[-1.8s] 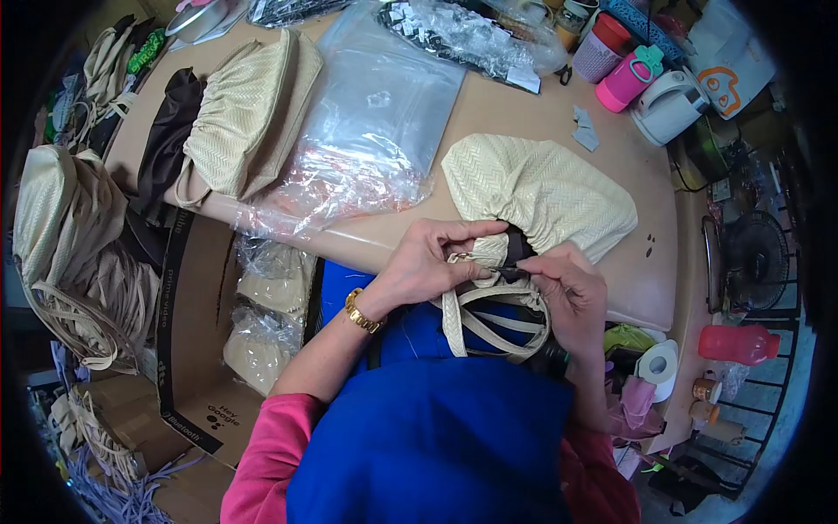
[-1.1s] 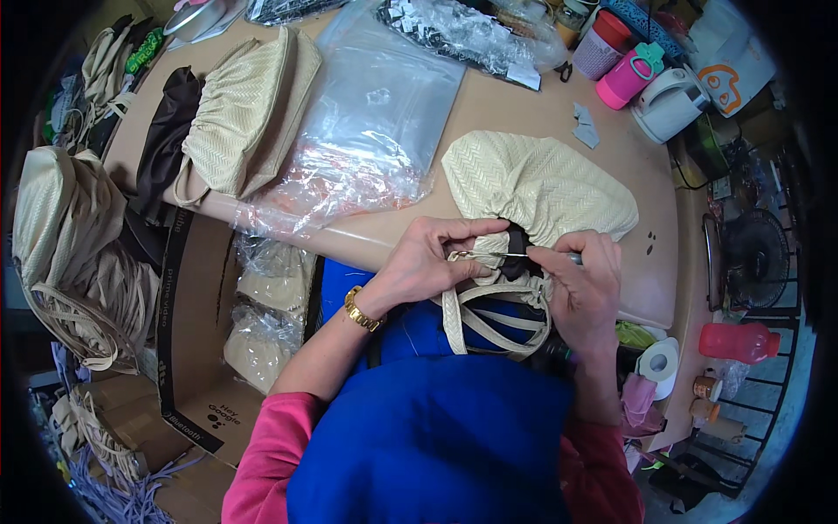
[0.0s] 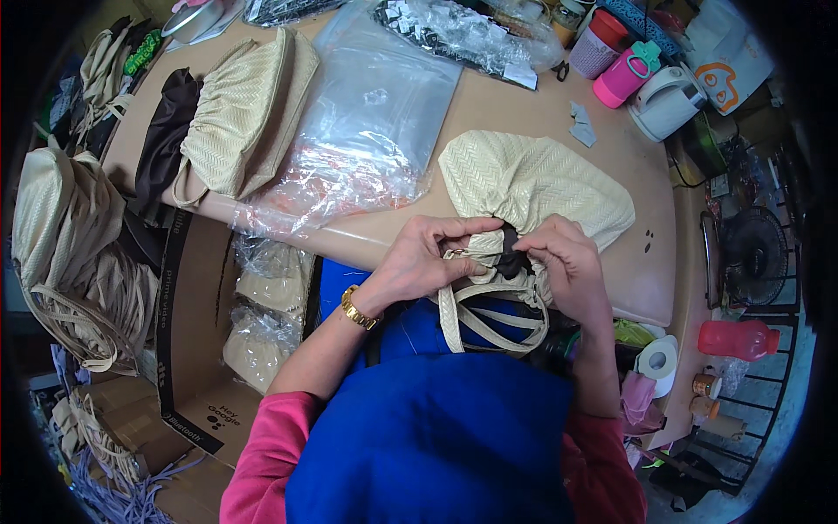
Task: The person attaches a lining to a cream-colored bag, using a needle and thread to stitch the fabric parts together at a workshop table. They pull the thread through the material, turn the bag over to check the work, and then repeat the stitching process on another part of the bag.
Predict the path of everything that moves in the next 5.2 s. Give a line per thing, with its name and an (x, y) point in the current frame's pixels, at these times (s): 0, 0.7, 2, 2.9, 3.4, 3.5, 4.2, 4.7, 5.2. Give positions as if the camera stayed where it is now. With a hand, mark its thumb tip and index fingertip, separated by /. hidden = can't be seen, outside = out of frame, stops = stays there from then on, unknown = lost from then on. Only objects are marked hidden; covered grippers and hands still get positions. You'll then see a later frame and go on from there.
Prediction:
cream woven bag with straps: (532, 194) (530, 197) (532, 189) (529, 187) (520, 188) stops
thin metal needle tool: hidden hidden (549, 235) (511, 226) (529, 229) (530, 229) (505, 233) (526, 231) (496, 229)
left hand: (475, 273)/(499, 225) (456, 269)/(494, 227) (474, 239)/(472, 224) (470, 238)/(471, 223) (460, 245)/(460, 234) stops
right hand: (537, 255)/(523, 244) (529, 257)/(518, 246) (559, 253)/(544, 230) (551, 242)/(526, 220) (553, 244)/(526, 224) (554, 245)/(525, 223) (544, 240)/(515, 228) (548, 246)/(518, 222) (544, 239)/(510, 223)

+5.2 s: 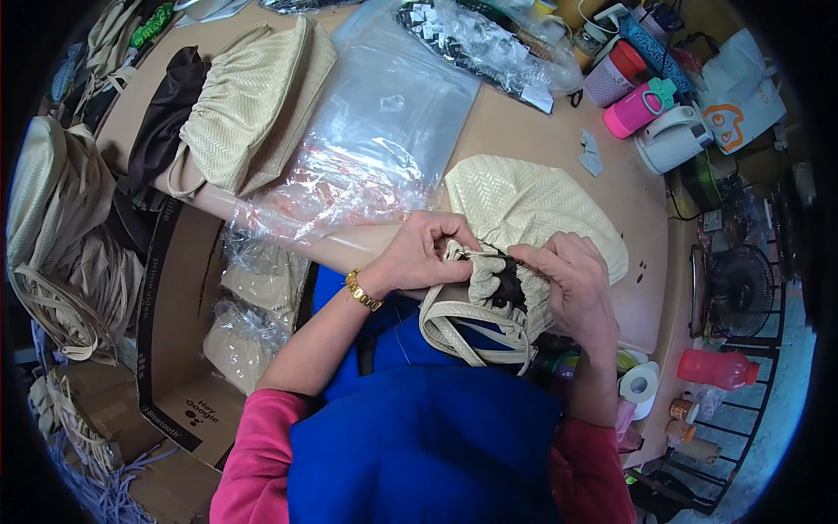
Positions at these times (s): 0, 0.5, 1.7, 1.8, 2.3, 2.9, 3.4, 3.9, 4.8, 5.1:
right hand: (551, 269)/(520, 251) (553, 271)/(526, 252) (540, 263)/(521, 258) (543, 260)/(520, 252) (526, 281)/(513, 251) (530, 246)/(524, 237) (527, 253)/(511, 246) (546, 261)/(527, 248) (540, 262)/(520, 250) (533, 269)/(516, 258)

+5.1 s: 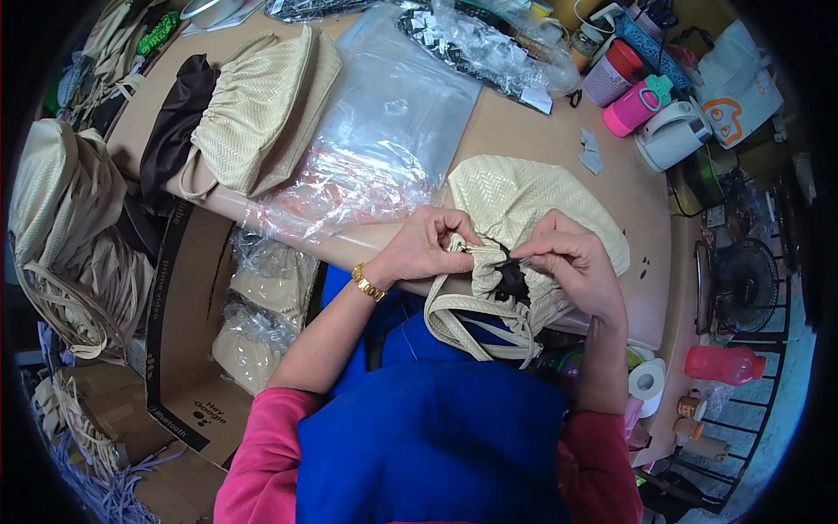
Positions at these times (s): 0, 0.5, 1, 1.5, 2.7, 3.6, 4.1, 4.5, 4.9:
cream woven bag with straps: (528, 208) (528, 209) (518, 208) (526, 206) (528, 210) (528, 212) (528, 212) (528, 214) (539, 234)
thin metal needle tool: (505, 250) (509, 254) (503, 245) hidden (505, 251) (504, 253) (523, 253) (543, 252) (569, 202)
right hand: (534, 263)/(517, 252) (527, 277)/(521, 258) (531, 246)/(527, 237) (524, 249)/(512, 247) (549, 257)/(521, 248) (546, 266)/(522, 248) (558, 259)/(534, 248) (561, 265)/(538, 250) (590, 200)/(572, 186)

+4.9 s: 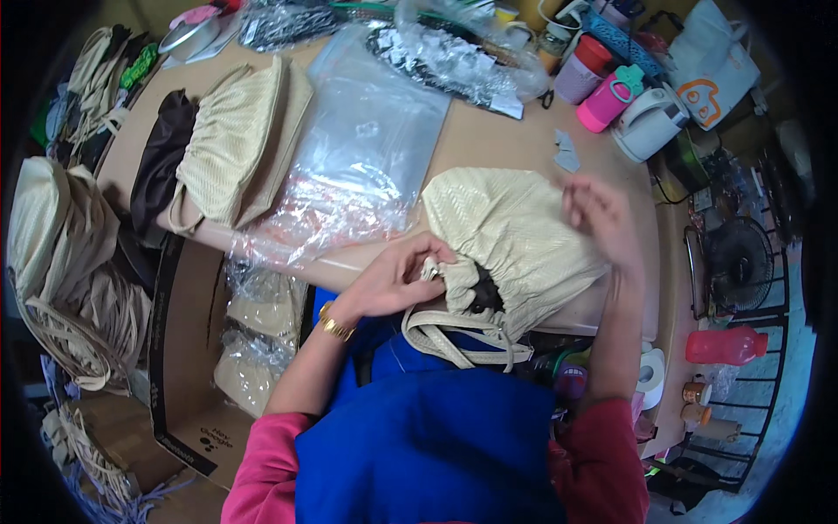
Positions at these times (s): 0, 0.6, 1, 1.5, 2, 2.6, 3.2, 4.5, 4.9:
cream woven bag with straps: (516, 241) (529, 223) (499, 116) (463, 146) (413, 156) (398, 229) (469, 210) (439, 209) (433, 215)
thin metal needle tool: (542, 207) (563, 151) stops
left hand: (442, 284)/(445, 266) (443, 268)/(441, 246) (409, 214)/(423, 184) (415, 186)/(408, 131) (481, 68)/outside (306, 111)/(313, 111) (432, 284)/(433, 217) (478, 241)/(496, 228) (514, 247)/(517, 230)
right hand: (566, 201)/(547, 190) (516, 283)/(542, 223) (549, 234)/(537, 196) (512, 199)/(526, 177) (569, 172)/(560, 122) (749, 116)/(745, 99) (569, 125)/(564, 103) (523, 208)/(516, 224) (524, 257)/(538, 260)

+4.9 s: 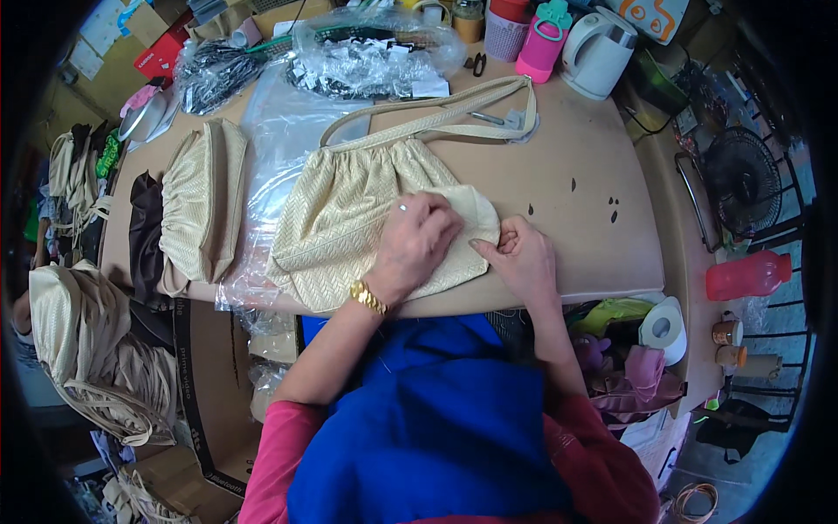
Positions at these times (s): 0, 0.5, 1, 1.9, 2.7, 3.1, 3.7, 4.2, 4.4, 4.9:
cream woven bag with straps: (373, 225) (375, 224) (371, 218) (365, 222) (354, 222) (350, 219) (362, 229) (409, 236) (418, 209) (400, 208)
left hand: (460, 235)/(456, 217) (468, 252)/(472, 230) (461, 241)/(457, 233) (456, 249)/(445, 237) (447, 245)/(441, 223) (434, 248)/(428, 230) (461, 267)/(461, 257) (311, 269)/(314, 273) (291, 200)/(292, 202) (306, 204)/(323, 225)
right hand: (482, 239)/(501, 238) (487, 214)/(488, 227) (478, 231)/(471, 238) (471, 219)/(456, 205) (460, 219)/(446, 206) (451, 228)/(450, 223) (469, 201)/(462, 205) (512, 221)/(523, 203) (517, 201)/(526, 178) (351, 256)/(346, 237)

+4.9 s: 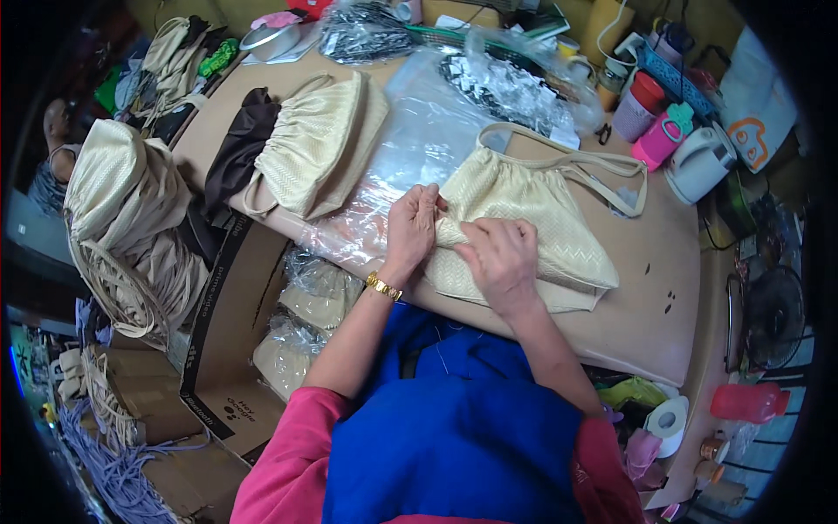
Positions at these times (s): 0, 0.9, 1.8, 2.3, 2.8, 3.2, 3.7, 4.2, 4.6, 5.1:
cream woven bag with straps: (521, 229) (514, 236) (520, 233) (517, 229) (516, 225) (522, 232) (519, 238) (513, 277) (505, 276) (521, 299)
small gray scrap: (626, 202) (641, 183) (486, 315) (510, 252) (515, 251) (516, 273) (617, 148) stops
left hand: (436, 188)/(439, 213) (451, 229)/(451, 221) (471, 256)/(461, 234) (466, 263)/(458, 239) (495, 274)/(500, 227) (482, 272)/(482, 220) (418, 269)/(422, 247) (404, 292)/(440, 282) (487, 259)/(484, 207) (485, 244)/(484, 214)
right hand: (465, 251)/(470, 233) (649, 169)/(650, 168) (505, 308)/(493, 306) (524, 255)/(516, 249) (528, 248)/(523, 245) (527, 267)/(522, 264) (618, 237)/(614, 224) (640, 242)/(640, 237) (638, 174)/(642, 167) (749, 109)/(747, 94)

